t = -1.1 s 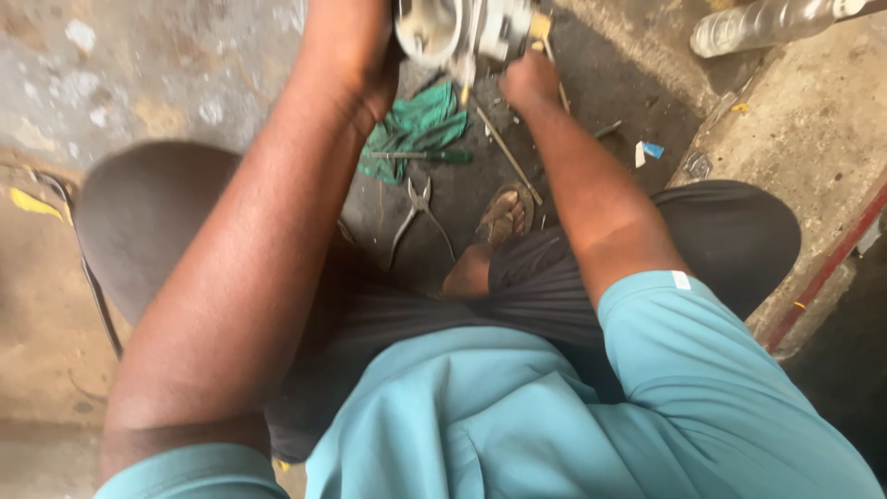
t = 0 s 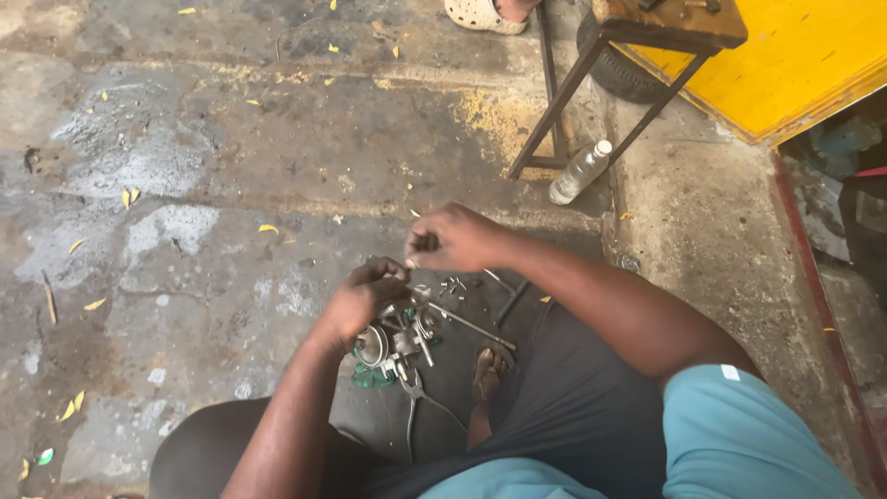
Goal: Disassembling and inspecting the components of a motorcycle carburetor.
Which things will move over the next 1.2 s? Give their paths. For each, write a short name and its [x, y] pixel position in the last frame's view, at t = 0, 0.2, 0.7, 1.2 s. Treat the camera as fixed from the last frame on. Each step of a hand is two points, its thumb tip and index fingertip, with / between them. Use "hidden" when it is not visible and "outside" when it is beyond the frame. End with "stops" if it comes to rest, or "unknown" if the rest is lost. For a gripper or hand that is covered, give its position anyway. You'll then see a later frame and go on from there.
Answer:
small metal carburetor part: [410, 263] [405, 270] [396, 270] [393, 265]
left hand: [400, 283]/[406, 279] [401, 276]/[410, 279] [395, 269]/[401, 277] [390, 268]/[399, 271]
right hand: [412, 263]/[414, 256] [411, 273]/[413, 262] [404, 263]/[398, 254] [400, 256]/[394, 243]

